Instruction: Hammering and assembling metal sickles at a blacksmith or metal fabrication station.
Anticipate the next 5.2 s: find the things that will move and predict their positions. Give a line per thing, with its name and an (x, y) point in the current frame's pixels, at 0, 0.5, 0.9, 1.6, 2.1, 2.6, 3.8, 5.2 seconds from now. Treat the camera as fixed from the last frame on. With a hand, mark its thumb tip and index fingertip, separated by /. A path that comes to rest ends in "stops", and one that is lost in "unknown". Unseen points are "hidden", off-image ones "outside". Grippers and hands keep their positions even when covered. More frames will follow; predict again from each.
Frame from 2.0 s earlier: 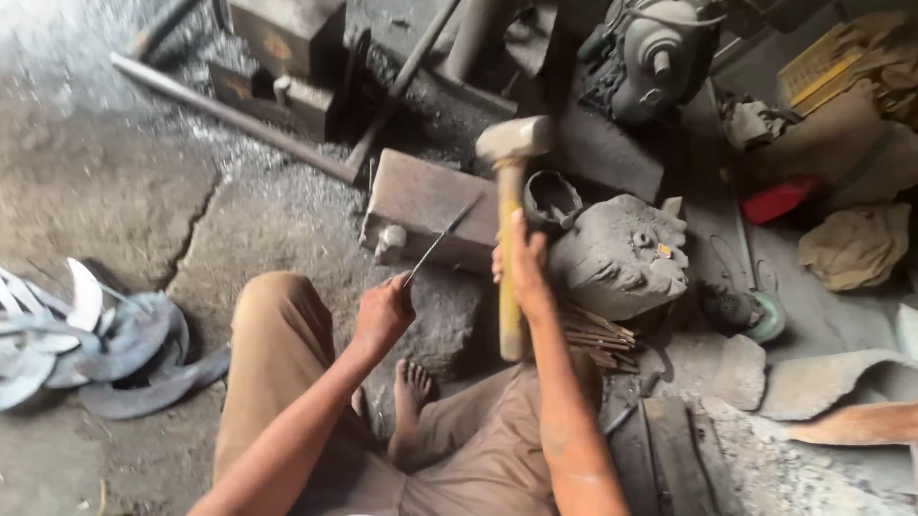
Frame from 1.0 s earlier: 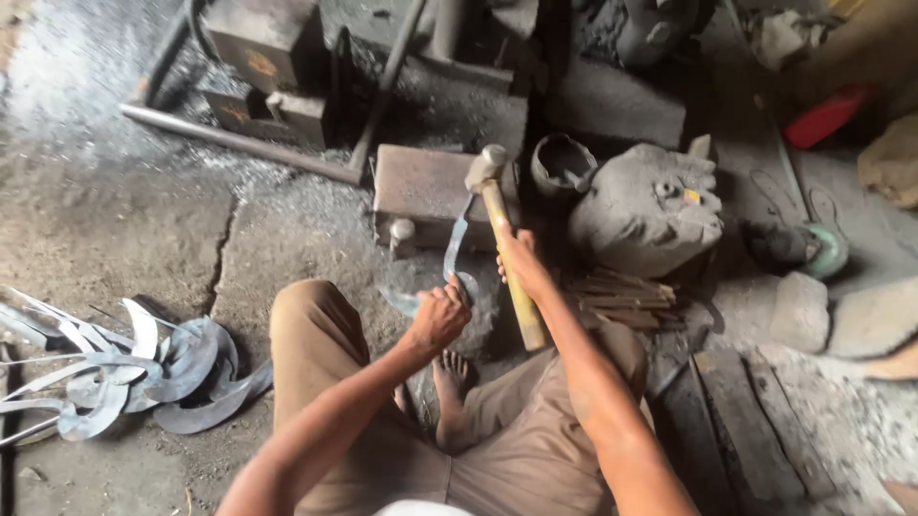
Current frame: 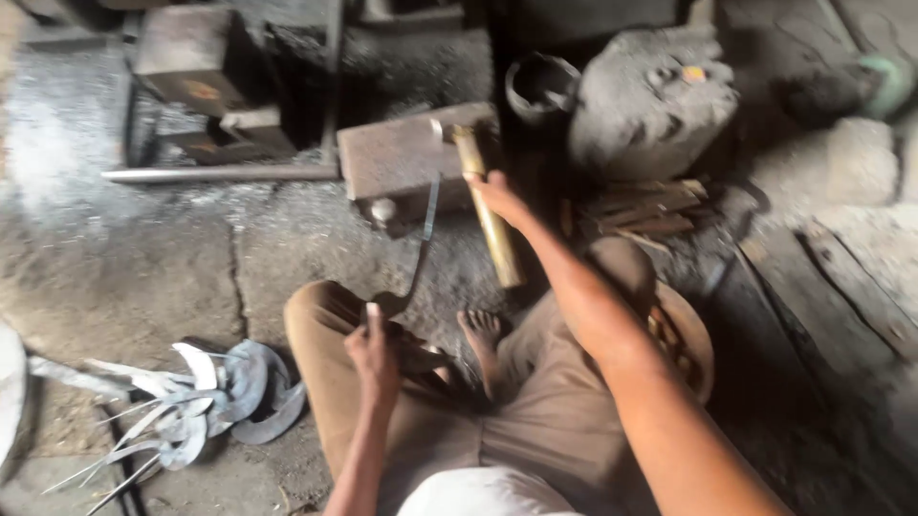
yellow-handled hammer: (480, 189) (452, 180) stops
curved metal sickle blade: (413, 284) (281, 332) (253, 325) (298, 312) (441, 356) (402, 370) (387, 343) (484, 370)
short wooden handle: hidden hidden hidden (635, 289) (684, 248) hidden hidden hidden
left hand: (371, 309)/(387, 332) (232, 381)/(270, 371) (234, 383)/(256, 376) (250, 379)/(277, 361) (361, 384)/(385, 399) (335, 412)/(341, 391) (321, 390)/(324, 382) (416, 401)/(428, 423)
right hand: (466, 171)/(481, 184) (687, 274)/(680, 275) (613, 336)/(615, 314) (649, 284)/(644, 269) (729, 198)/(704, 198) (650, 257)/(651, 256) (618, 327)/(629, 328) (694, 158)/(673, 190)

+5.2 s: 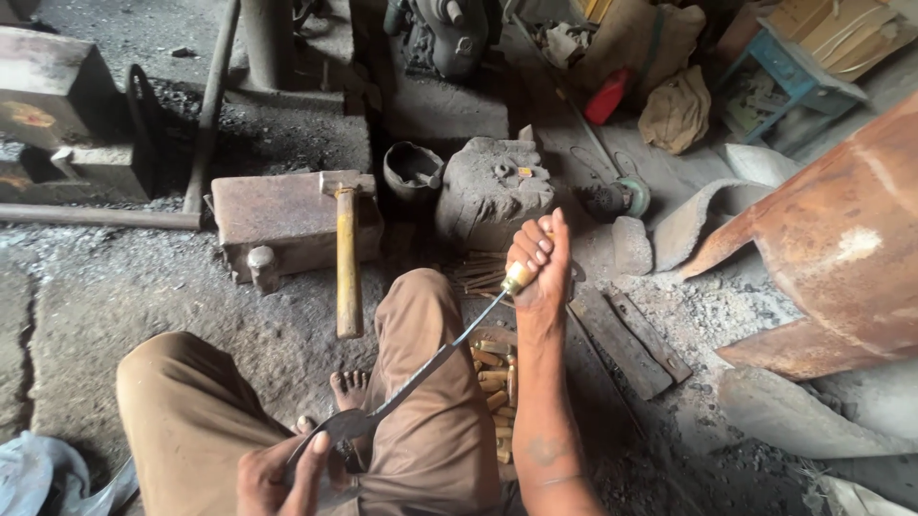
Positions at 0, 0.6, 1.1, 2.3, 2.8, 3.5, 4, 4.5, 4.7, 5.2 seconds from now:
yellow-handled hammer: (346, 244) (346, 244) (346, 244) (387, 286) (344, 293) (358, 306) (362, 234) (506, 342) (559, 391) (509, 403)
curved metal sickle blade: (394, 400) (123, 426) (140, 278) hidden hidden hidden hidden (128, 340) (164, 369) (295, 341)
short wooden handle: (525, 269) (400, 250) (56, 297) (17, 288) outside outside outside outside outside (234, 266)
left hand: (324, 435)/(335, 462) (262, 369)/(259, 363) (304, 243)/(290, 213) (329, 249)/(316, 252) (319, 244)/(312, 255) (325, 253)/(318, 260) (328, 250)/(317, 258) (313, 228)/(311, 242) (291, 226)/(311, 230) (347, 251)/(343, 267)
right hand: (555, 216)/(544, 239) (454, 168)/(456, 202) (310, 254)/(320, 244) (361, 263)/(371, 271) (312, 284)/(319, 264) (326, 297)/(331, 285) (336, 247)/(338, 252) (468, 356)/(479, 338) (516, 390)/(529, 376) (460, 402)/(474, 390)

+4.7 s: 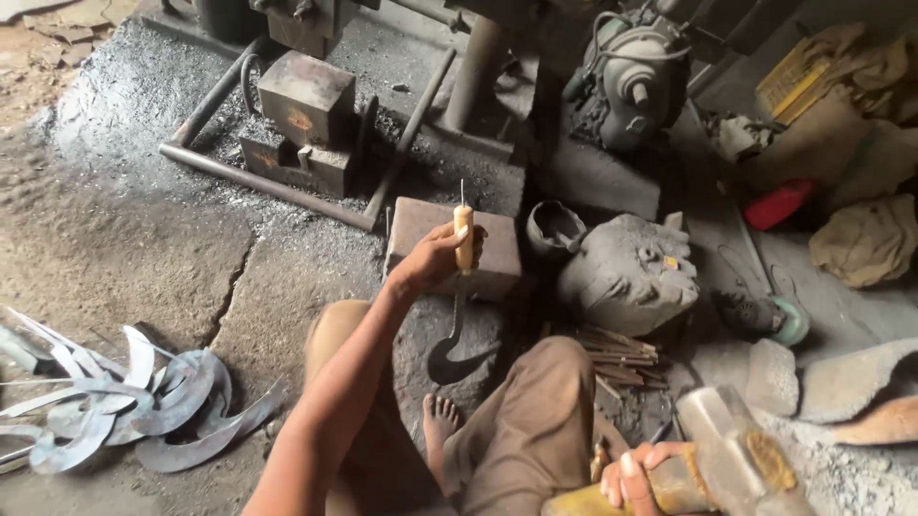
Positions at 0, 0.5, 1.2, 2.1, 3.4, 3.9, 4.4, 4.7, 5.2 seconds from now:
yellow-handled hammer: (674, 480) (632, 460) (499, 298) (493, 255) hidden hidden (499, 270) (487, 274) (608, 348)
curved metal sickle blade: (455, 333) (453, 335) (436, 387) (421, 324) stops
short wooden handle: (463, 238) (461, 267) (440, 277) (420, 267) stops
short dark metal punch: hidden hidden hidden hidden hidden hidden (181, 333) (341, 297) (476, 243)
left hand: (464, 230)/(476, 239) (480, 263)/(470, 275) (456, 311)/(453, 293) (207, 415)/(198, 420) (118, 329)/(85, 332) (109, 338)/(85, 347) (136, 301)/(132, 308) (327, 262)/(328, 261) (481, 247)/(484, 237)
right hand: (629, 460)/(650, 452) (583, 448)/(600, 442) (479, 297)/(489, 300) (489, 268)/(498, 271) unknown

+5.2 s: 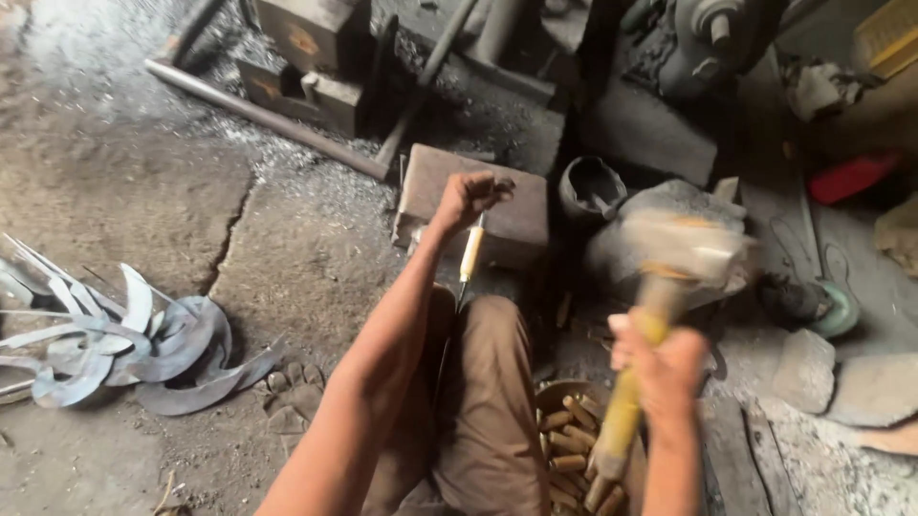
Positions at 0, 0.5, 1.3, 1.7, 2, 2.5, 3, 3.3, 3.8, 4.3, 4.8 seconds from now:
yellow-handled hammer: (645, 337) (774, 420) (561, 262) (614, 334) (683, 317) (534, 233) (508, 254) (524, 289) (518, 258) (561, 263) (598, 238)
curved metal sickle blade: (452, 330) (452, 330) (452, 330) (452, 330) (453, 325) (454, 317) (455, 310) (438, 320) (423, 350) hidden hidden
short wooden handle: (470, 252) (470, 252) (470, 252) (470, 252) (477, 237) (477, 232) (468, 219) (470, 224) (476, 227) (470, 234) (469, 235)
short dark metal punch: (501, 189) (500, 184) (494, 199) (347, 189) (335, 198) stops
left hand: (506, 197)/(510, 186) (508, 193)/(509, 184) (483, 183)/(494, 177) (388, 191)/(381, 197) (494, 243)/(469, 243) (484, 255)/(465, 237) (471, 226)/(460, 234) (473, 228)/(459, 236) (478, 233)/(464, 245) (501, 229)/(485, 246) (496, 228)/(486, 236)
right hand: (618, 322)/(625, 325) (845, 396)/(861, 415) (532, 260)/(543, 265) (576, 332)/(585, 340) (739, 342)/(645, 315) (542, 216)/(536, 234) (496, 225)/(506, 246) (517, 253)/(523, 278) (512, 236)/(515, 260) (570, 235)/(558, 260) (584, 278)/(574, 282)

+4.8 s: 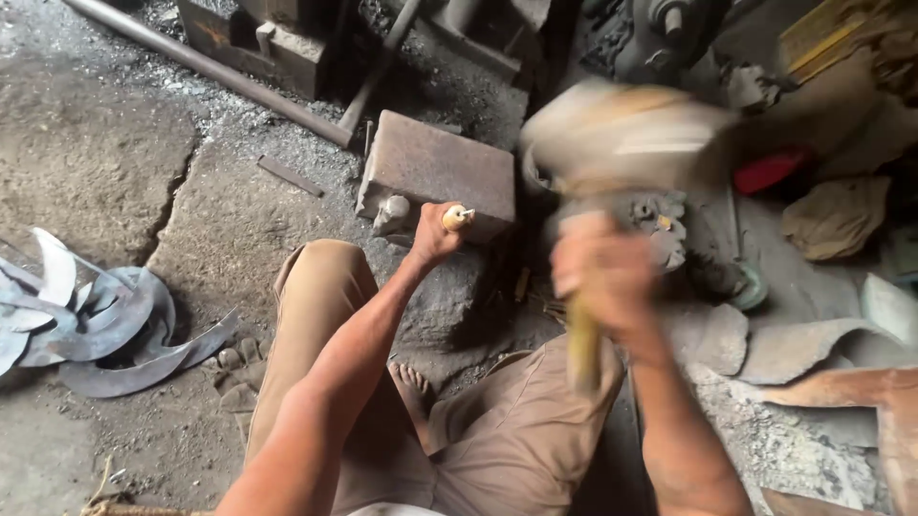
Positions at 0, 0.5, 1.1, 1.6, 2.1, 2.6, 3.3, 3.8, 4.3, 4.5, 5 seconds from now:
yellow-handled hammer: (591, 222) (677, 205) (666, 243) (530, 176) (652, 118) (532, 193) (484, 242) (515, 270) (515, 264) (516, 263) (675, 177)
curved metal sickle blade: hidden hidden hidden (416, 297) (421, 312) (424, 310) (421, 309) (421, 257) (473, 205) (470, 218) (460, 209)
short wooden handle: (453, 219) (448, 214) (438, 199) (438, 194) (444, 201) (442, 207) (446, 204) (358, 154) (475, 301) (467, 323) (441, 314)
left hand: (473, 214)/(462, 222) (462, 216)/(458, 215) (443, 212)/(430, 207) (433, 210)/(439, 233) (438, 213)/(438, 237) (438, 215)/(447, 242) (441, 215)/(443, 241) (387, 174)/(390, 184) (453, 300)/(435, 236) (456, 294)/(450, 267) (439, 263)/(445, 283)
right hand: (577, 260)/(566, 264) (673, 217)/(625, 214) (644, 214)/(651, 215) (516, 161)/(517, 175) (613, 112)/(614, 135) (510, 175)/(514, 183) (463, 231)/(471, 241) (496, 254)/(503, 258) (503, 243)/(505, 258) (509, 236)/(510, 257) (631, 189)/(608, 207)

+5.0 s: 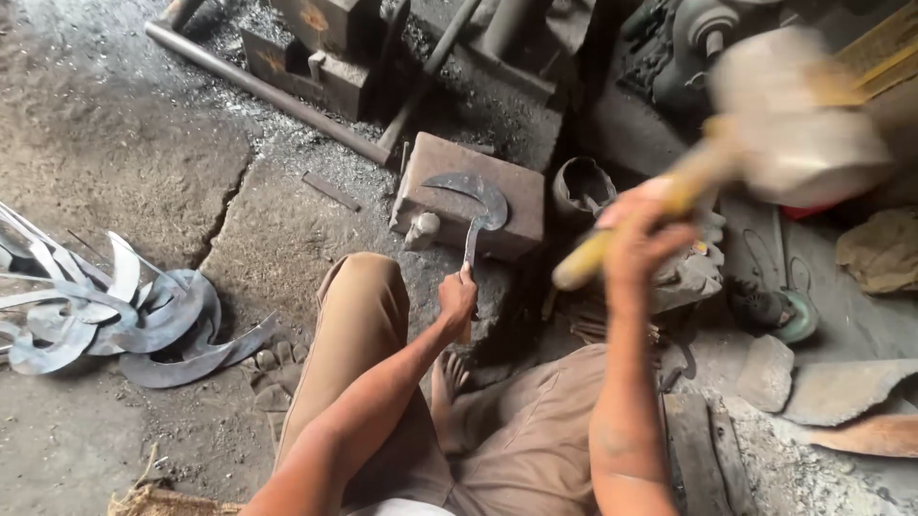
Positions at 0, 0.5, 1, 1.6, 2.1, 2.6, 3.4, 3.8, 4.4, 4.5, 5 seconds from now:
yellow-handled hammer: (688, 179) (657, 205) (594, 229) (537, 291) (641, 223) (542, 286) outside (581, 322) (555, 292) (559, 316) (551, 307)
curved metal sickle blade: (488, 215) (487, 220) (488, 208) (498, 187) (509, 187) (518, 190) (575, 240) (550, 255) (532, 233) (543, 251) (497, 201)
short wooden handle: (463, 312) (452, 311) (449, 297) (457, 270) (459, 266) (456, 255) (499, 250) (484, 266) (496, 240) (490, 261) (467, 286)
left hand: (466, 267)/(471, 287) (465, 254)/(466, 284) (466, 243)/(461, 266) (465, 234)/(469, 261) (474, 233)/(468, 258) (476, 236)/(462, 256) (503, 264)/(489, 248) (497, 262)/(489, 251) (497, 264)/(484, 247) (496, 262)/(481, 247) (479, 280)/(471, 265)
right hand: (644, 189)/(622, 207) (615, 213)/(604, 229) (568, 223)/(565, 243) (519, 285)/(530, 290) (586, 231)/(587, 233) (523, 282)/(530, 286) (716, 296)/(731, 289) (569, 305)/(570, 312) (543, 303)/(553, 305) (541, 308)/(548, 313) (533, 303)/(545, 304)

